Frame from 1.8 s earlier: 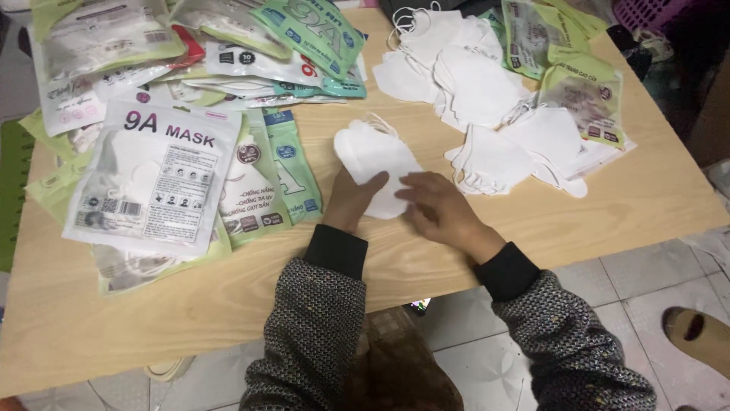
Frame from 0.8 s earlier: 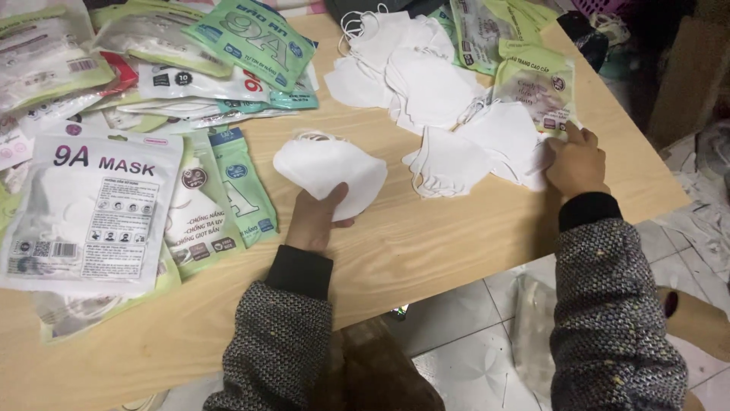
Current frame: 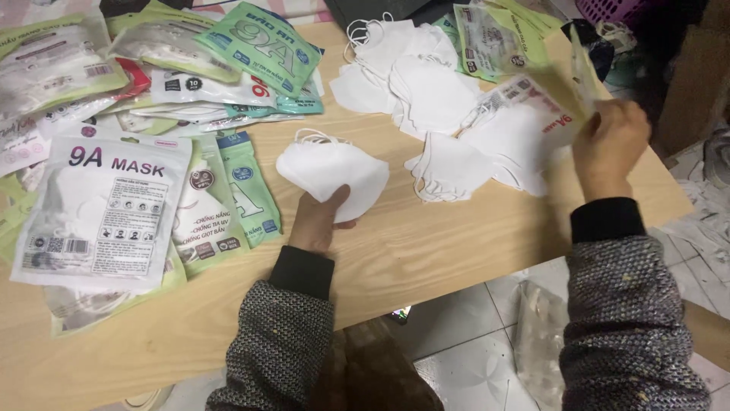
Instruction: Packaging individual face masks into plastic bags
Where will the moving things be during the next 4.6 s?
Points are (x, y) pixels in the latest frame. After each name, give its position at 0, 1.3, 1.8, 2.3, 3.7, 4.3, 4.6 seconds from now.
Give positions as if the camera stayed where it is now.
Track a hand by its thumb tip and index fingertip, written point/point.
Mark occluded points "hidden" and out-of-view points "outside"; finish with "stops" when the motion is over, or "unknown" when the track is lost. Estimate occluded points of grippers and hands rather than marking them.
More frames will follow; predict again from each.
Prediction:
stack of white face masks: (333, 177) (472, 160) (468, 162) (467, 164) (475, 159) (475, 158) (406, 209)
light green plastic mask bag: (583, 71) (385, 163) (375, 165) (378, 166) (345, 204) (337, 198) (328, 195)
left hand: (347, 188)/(341, 175) (356, 211)/(360, 192) (348, 195)/(327, 172) (378, 221)/(364, 192) (372, 192)/(364, 176) (360, 222)/(359, 208) (363, 218)/(357, 214)
right hand: (597, 121)/(594, 106) (476, 164)/(489, 168) (464, 166)/(477, 165) (464, 166)/(474, 165) (470, 166)/(485, 168) (475, 168)/(491, 163) (418, 221)/(430, 196)

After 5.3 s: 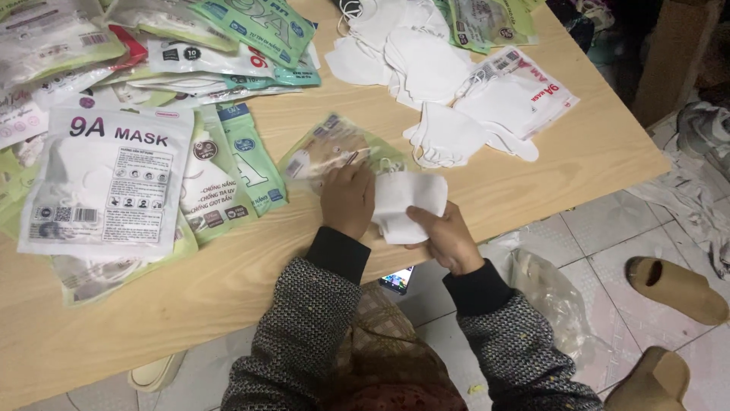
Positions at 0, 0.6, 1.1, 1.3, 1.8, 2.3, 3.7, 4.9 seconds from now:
stack of white face masks: (408, 205) (400, 191) (382, 197) (379, 193) (357, 183) (342, 185) hidden (185, 238)
light green plastic mask bag: (336, 158) (343, 161) (342, 171) (345, 173) (348, 178) (342, 179) (180, 233) (180, 233)
left hand: (369, 171)/(365, 182) (377, 174)/(380, 170) (377, 174)/(378, 171) (383, 179)/(379, 182) (404, 205)/(397, 200) (404, 229)/(402, 230) (97, 142)/outside (313, 141)/(314, 140)
right hand: (409, 208)/(413, 201) (391, 195)/(397, 192) (381, 208)/(388, 202) (374, 196)/(380, 194) (390, 209)/(387, 210) (383, 213)/(381, 209) (373, 221)/(360, 213) (433, 131)/(458, 114)

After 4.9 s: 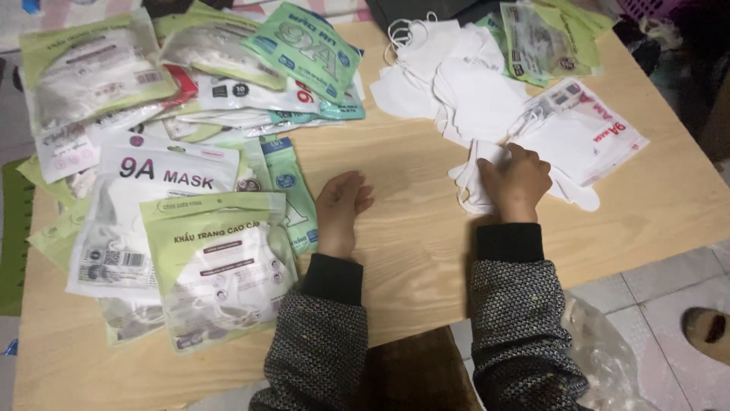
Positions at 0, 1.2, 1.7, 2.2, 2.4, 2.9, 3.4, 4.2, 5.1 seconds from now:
small stack of white face masks: (484, 175) (361, 196) (373, 206) (374, 201) (376, 203) (384, 223) (393, 218) (386, 200) (384, 197)
pile of white face masks: (479, 98) (479, 98) (479, 98) (479, 98) (479, 98) (479, 98) (479, 98) (479, 138) (432, 112)
white face mask: hidden (418, 198) (418, 196) (374, 197) (374, 198) hidden hidden hidden hidden
white face mask: hidden hidden hidden (432, 188) (425, 195) (411, 224) (394, 213) hidden hidden
left hand: (356, 178)/(356, 174) (324, 186)/(325, 176) (350, 183)/(357, 175) (335, 188)/(333, 174) (337, 191)/(351, 178) (370, 182)/(376, 187) (371, 193)/(365, 187) (354, 184)/(344, 156) (354, 188)/(365, 175)
right hand: (481, 166)/(509, 149) (427, 196)/(434, 177) (429, 180)/(434, 164) (427, 192)/(453, 171) (428, 195)/(439, 181) (412, 197)/(414, 185) (431, 156)/(435, 146) (524, 184)/(493, 147) (436, 65)/(464, 63)

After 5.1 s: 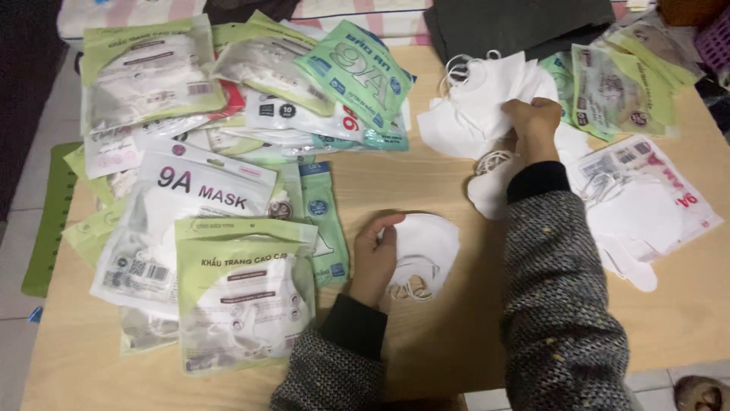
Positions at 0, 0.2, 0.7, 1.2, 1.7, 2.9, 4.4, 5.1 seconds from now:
small stack of white face masks: (422, 249) (425, 251) (426, 254) (420, 246) (413, 227) (426, 269) (418, 246) (412, 242)
large bunch of white face masks: (502, 91) (503, 117) (504, 106) (551, 154) (519, 214) (532, 214) stops
white face mask: hidden hidden hidden hidden hidden (445, 268) (422, 243) hidden
left hand: (390, 228)/(403, 215) (392, 229)/(407, 219) (394, 234)/(409, 222) (384, 229)/(396, 217) (383, 224)/(388, 211) (405, 235)/(411, 240) (391, 228)/(393, 218) (376, 230)/(392, 220)
right hand: (497, 103)/(528, 104) (525, 130)/(541, 134) (497, 117)/(568, 91) (567, 166)/(594, 118) (519, 233)/(560, 208) (460, 255)/(474, 231) (511, 227)/(522, 229) (492, 248)/(500, 240)

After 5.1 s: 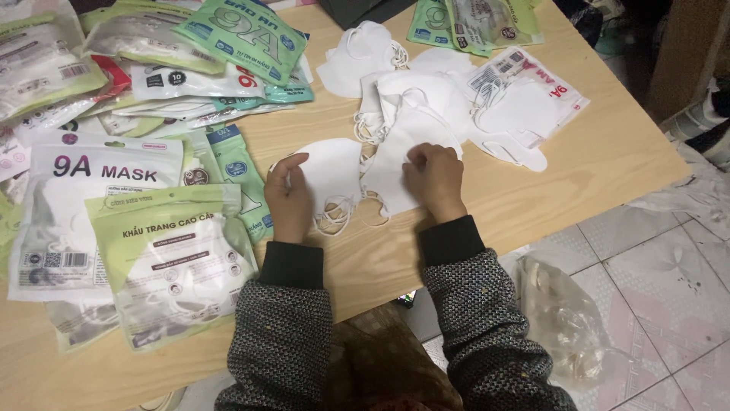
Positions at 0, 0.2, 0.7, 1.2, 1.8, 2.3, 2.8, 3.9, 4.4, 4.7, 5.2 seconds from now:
small stack of white face masks: (331, 174) (324, 172) (344, 202) (337, 182) (346, 202) (345, 189) (338, 187) (345, 188) (348, 195) (349, 187) (348, 187)
white face mask: (397, 174) (403, 150) (356, 198) (340, 178) hidden hidden hidden hidden hidden hidden hidden
white face mask: hidden hidden hidden (396, 156) (357, 193) (347, 184) hidden hidden hidden hidden hidden
white face mask: hidden hidden hidden hidden hidden (406, 150) (387, 158) (348, 185) hidden hidden hidden
white face mask: hidden hidden hidden hidden hidden hidden hidden (409, 143) (357, 188) (352, 181) hidden
white face mask: hidden hidden hidden hidden hidden hidden hidden hidden hidden (410, 150) (417, 129)
left hand: (296, 171)/(306, 157) (292, 171)/(300, 156) (338, 179)/(331, 175) (304, 171)/(312, 157) (336, 177)/(335, 168) (321, 177)/(324, 157) (321, 174)/(329, 164) (314, 174)/(323, 162) (329, 167)/(327, 164) (311, 170)/(312, 166) (311, 173)/(316, 156)
right hand: (406, 167)/(411, 158) (441, 131)/(444, 128) (359, 170)/(361, 161) (415, 143)/(422, 140) (368, 161)/(367, 155) (427, 152)/(441, 138) (418, 141)/(423, 136) (438, 133)/(442, 131) (370, 166)/(371, 156) (425, 143)/(430, 136) (448, 130)/(454, 130)

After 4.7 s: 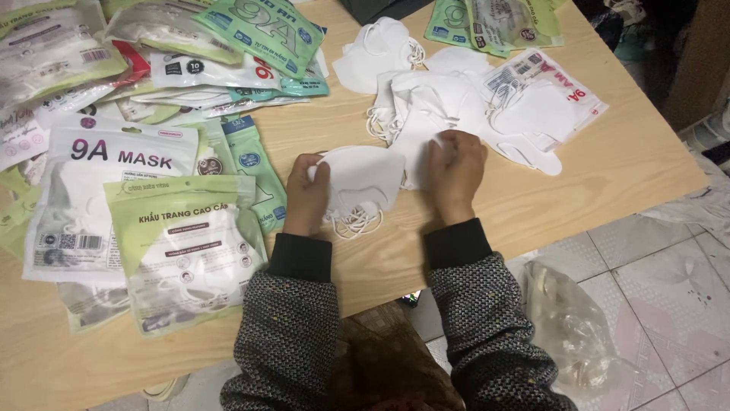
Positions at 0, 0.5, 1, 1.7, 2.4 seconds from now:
small stack of white face masks: (359, 183) (359, 182) (361, 187) (343, 186) (344, 166)
white face mask: (422, 148) (432, 127) (437, 155) hidden hidden
left hand: (322, 164)/(324, 160) (323, 167)/(329, 150) (331, 163)/(334, 163) (316, 165)/(297, 147) (294, 151)/(298, 132)
right hand: (438, 142)/(443, 134) (463, 129)/(468, 129) (445, 136)/(446, 136) (356, 186)/(367, 132) (345, 205)/(358, 145)

